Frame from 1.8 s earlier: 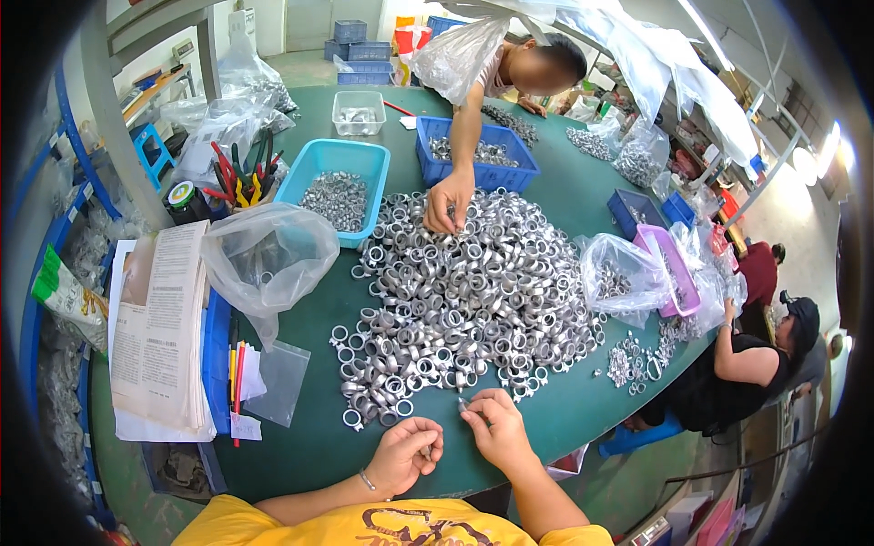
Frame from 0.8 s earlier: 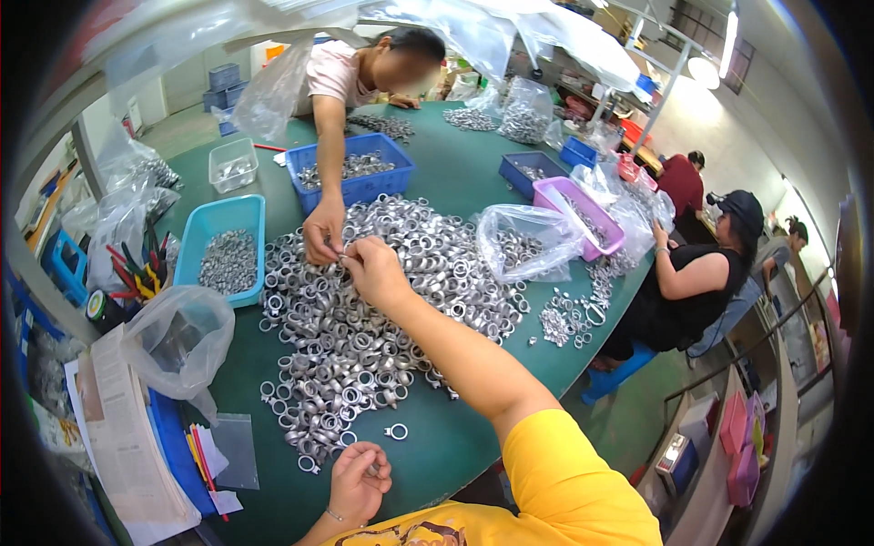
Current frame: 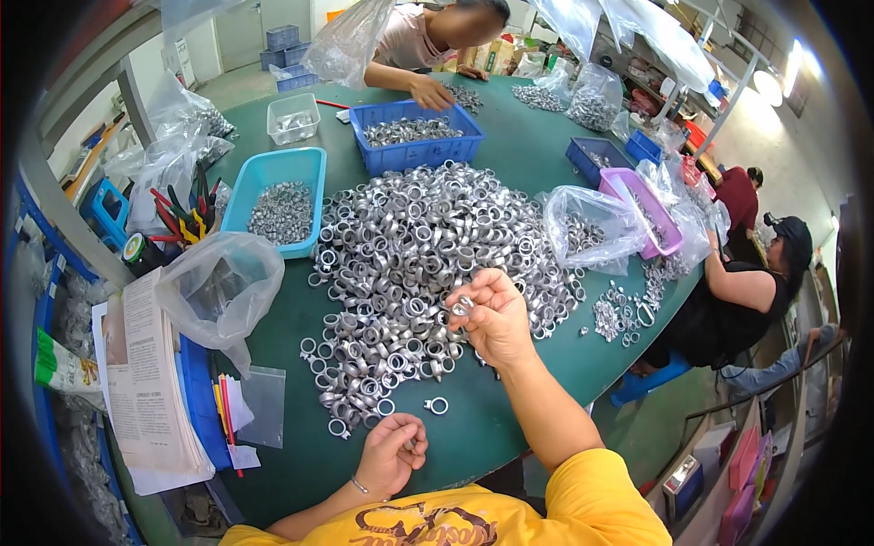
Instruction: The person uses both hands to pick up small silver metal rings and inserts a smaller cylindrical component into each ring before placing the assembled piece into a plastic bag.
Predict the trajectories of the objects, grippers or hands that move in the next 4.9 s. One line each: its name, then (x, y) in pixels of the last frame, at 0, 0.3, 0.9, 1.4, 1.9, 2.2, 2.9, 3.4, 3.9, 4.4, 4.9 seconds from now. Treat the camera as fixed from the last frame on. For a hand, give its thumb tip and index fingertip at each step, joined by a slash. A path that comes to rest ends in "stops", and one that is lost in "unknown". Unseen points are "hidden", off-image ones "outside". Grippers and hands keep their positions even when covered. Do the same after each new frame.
small silver metal piece: (462, 307) (455, 306) (465, 297) (477, 310) (468, 316) (512, 329) (605, 349) (606, 349) (614, 349) (616, 348) hidden
left hand: (409, 426)/(415, 424) (410, 425)/(416, 424) (409, 424)/(413, 423) (408, 427)/(412, 426) (401, 424)/(405, 422) (401, 423)/(405, 416) (402, 421)/(412, 416) (404, 422)/(415, 419) (404, 421)/(419, 418) (398, 414)/(423, 417) (422, 426)/(433, 421)
right hand: (468, 312)/(478, 281) (448, 322)/(478, 288) (468, 295)/(466, 285) (480, 310)/(476, 297) (476, 322)/(463, 307) (511, 331)/(506, 320) (608, 352)/(609, 350) (608, 353)/(610, 348) (617, 351)/(618, 348) stops

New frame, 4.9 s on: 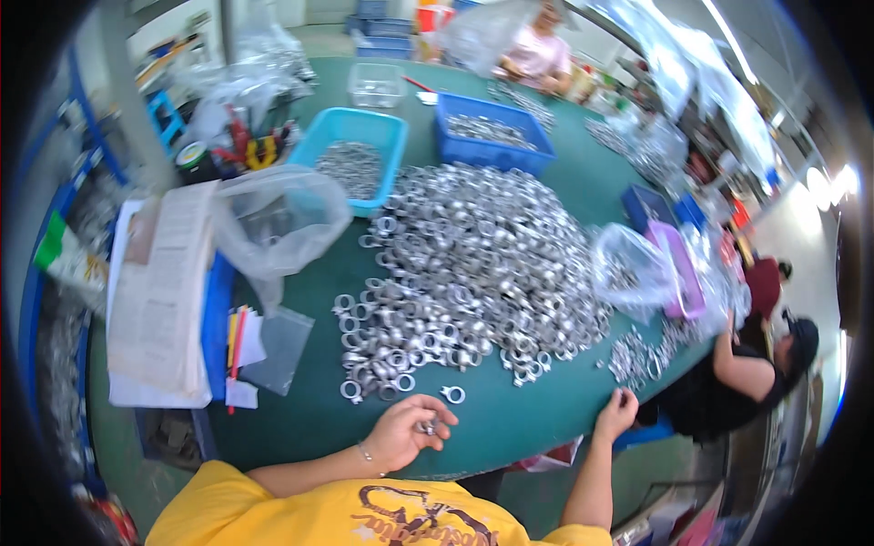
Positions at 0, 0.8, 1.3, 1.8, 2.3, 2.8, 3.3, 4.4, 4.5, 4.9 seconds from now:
handful of silver metal rings: (427, 426) (416, 429) (408, 429) (402, 431) hidden hidden hidden hidden hidden hidden
small clear plastic bag: (666, 265) (666, 265) (666, 265) (666, 265) (669, 262) (673, 241) (665, 244) (675, 259) hidden hidden
left hand: (428, 411)/(441, 409) (426, 410)/(436, 411) (418, 410)/(425, 408) (415, 411)/(421, 409) (405, 417)/(409, 414) (406, 423)/(409, 420) (419, 426)/(424, 424) (438, 420)/(443, 420) (438, 415)/(444, 417) (447, 429)/(451, 428)
right hand: (617, 391)/(622, 391) (616, 388)/(622, 386) (611, 389)/(613, 389) (619, 378)/(624, 373) (650, 295)/(650, 290) (686, 256)/(685, 253) (671, 263)/(670, 259) (544, 199)/(537, 191) (545, 247)/(537, 240) (473, 394)/(475, 388)

